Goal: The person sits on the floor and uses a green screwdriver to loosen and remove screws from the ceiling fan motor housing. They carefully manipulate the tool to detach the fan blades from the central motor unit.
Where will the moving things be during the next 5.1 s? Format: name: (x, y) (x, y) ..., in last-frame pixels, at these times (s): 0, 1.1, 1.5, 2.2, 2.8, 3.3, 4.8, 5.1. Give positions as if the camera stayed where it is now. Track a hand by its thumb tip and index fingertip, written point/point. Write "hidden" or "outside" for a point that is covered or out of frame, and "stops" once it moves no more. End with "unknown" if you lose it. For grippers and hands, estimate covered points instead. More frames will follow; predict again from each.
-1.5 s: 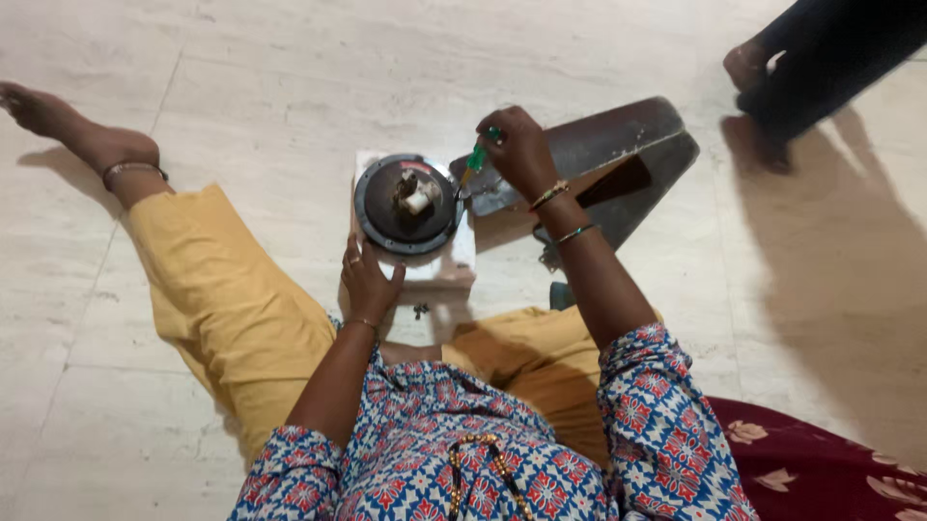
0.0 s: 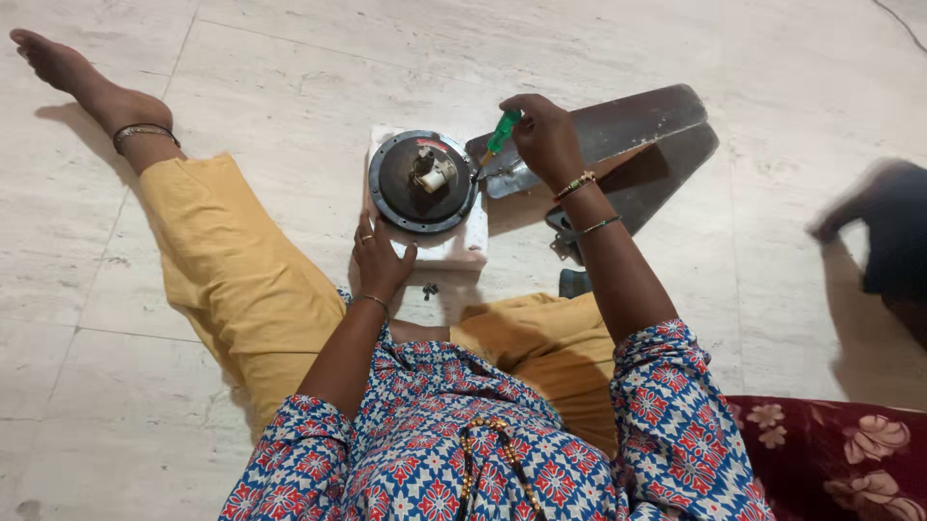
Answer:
green screwdriver: (497, 140) (527, 182) (495, 272) (465, 280) (473, 281) stops
small dark screw: (477, 177) (484, 197) (443, 280) (416, 275) (420, 273) (423, 272) (431, 270) (433, 280)
left hand: (413, 246)/(378, 218) (410, 250)/(380, 214) (408, 265)/(379, 215) (412, 270)/(381, 215) (408, 266)/(379, 217) (405, 268)/(379, 215) (392, 284)/(383, 223) (388, 283)/(379, 222)
right hand: (518, 118)/(505, 103) (561, 181)/(562, 157) (527, 277)/(532, 258) (492, 296)/(500, 279) (501, 298)/(509, 281) stops

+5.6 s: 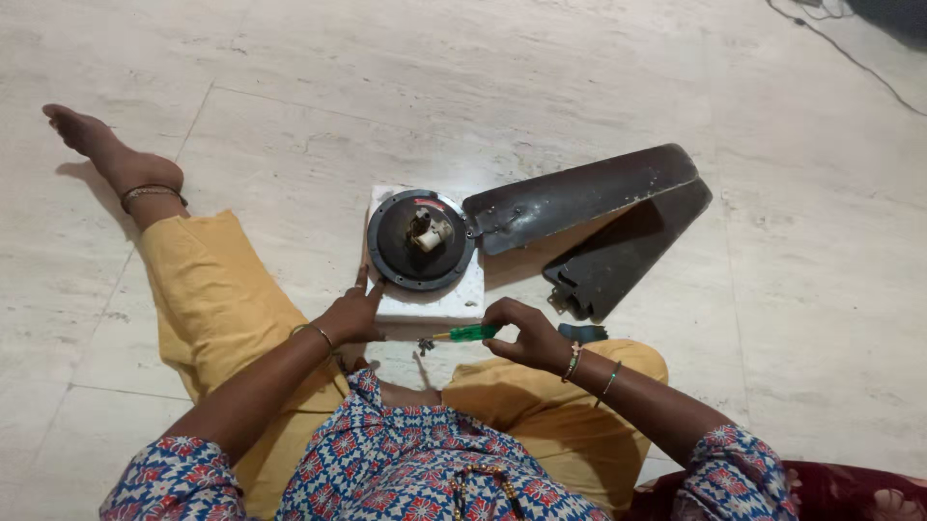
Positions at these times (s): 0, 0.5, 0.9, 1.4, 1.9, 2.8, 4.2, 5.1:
green screwdriver: (459, 334) (455, 326) (450, 328) (453, 325) (449, 337) (466, 337) (471, 310) (494, 324)
small dark screw: (423, 340) (408, 330) (405, 327) (416, 323) (413, 337) (434, 339) (432, 322) (439, 316)
left hand: (381, 340)/(380, 277) (404, 331)/(386, 277) (401, 323)/(381, 273) (387, 324)/(378, 302) (156, 137)/(128, 138) (147, 126)/(133, 137) (411, 368)/(411, 354) (440, 317)/(441, 310)
right hand: (488, 345)/(488, 324) (484, 338)/(488, 319) (476, 342)/(481, 323) (476, 341)/(482, 324) (471, 350)/(477, 332) (488, 358)/(491, 337) (491, 319)/(497, 300) (525, 339)/(533, 324)

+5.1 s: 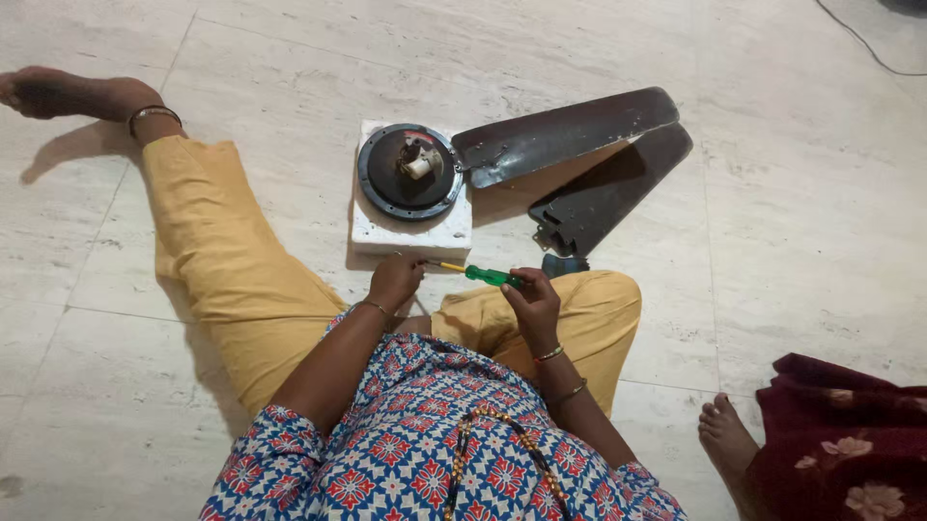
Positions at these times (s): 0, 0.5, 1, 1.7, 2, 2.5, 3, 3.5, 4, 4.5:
green screwdriver: (475, 272) (495, 266) (544, 256) (464, 243) (462, 246) (477, 237) (515, 166) (479, 131) stops
ceiling fan motor with attached blade: (408, 171) (408, 171) (408, 171) (397, 165) (397, 159) (398, 158) (399, 163) (393, 155) stops
small dark screw: (422, 262) hidden hidden (381, 262) stops
left hand: (423, 268)/(424, 262) (413, 271)/(417, 269) (394, 239)/(389, 235) (349, 205)/(347, 209) (349, 201)/(341, 207) (349, 198)/(346, 209) (361, 195)/(339, 195) (373, 191)/(343, 173) stops
right hand: (505, 286)/(513, 272) (532, 278)/(538, 261) (568, 197)/(559, 197) (448, 251)/(469, 252) (447, 254)/(468, 258) (459, 248)/(473, 239) (531, 128)/(535, 133) (491, 102)/(497, 101) (484, 99)/(492, 104) (481, 101)/(489, 104)

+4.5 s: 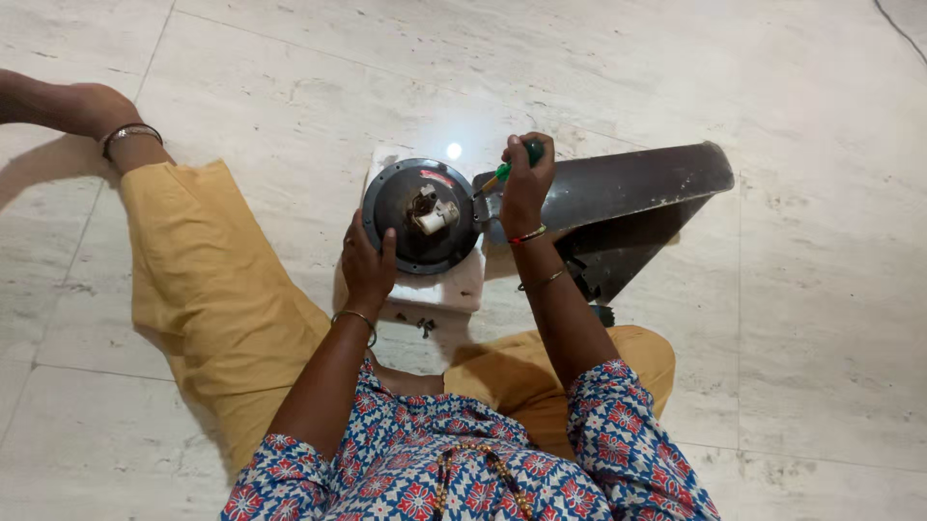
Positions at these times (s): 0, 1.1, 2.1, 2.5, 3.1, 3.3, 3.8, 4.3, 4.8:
right hand: (512, 139)/(520, 142) (508, 133)/(517, 139) (502, 131)/(511, 137) (504, 131)/(513, 138) (506, 129)/(513, 135) (504, 128)/(511, 134) (481, 135)/(502, 144) (501, 156)/(518, 163) (495, 146)/(505, 150)

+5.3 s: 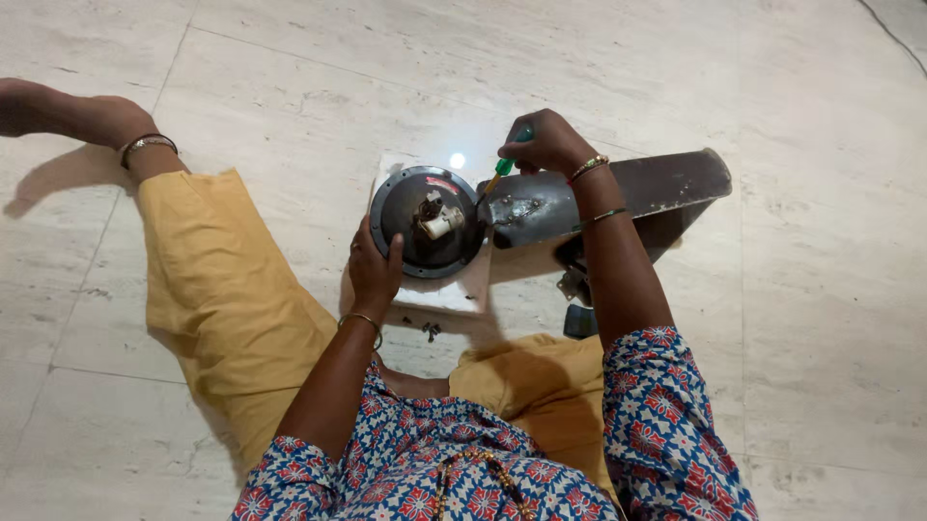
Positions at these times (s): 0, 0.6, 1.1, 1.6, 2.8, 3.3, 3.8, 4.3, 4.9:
green screwdriver: (504, 166) (503, 172) (507, 170) (502, 183) (509, 175) (521, 174) (511, 177) stops
right hand: (501, 151)/(511, 154) (501, 162)/(505, 160) (505, 138)/(509, 141) (514, 129)/(513, 134) (518, 136)/(511, 139) (538, 134)/(555, 147) (518, 150)/(529, 138) (512, 158)/(526, 139) (516, 166)/(525, 145)

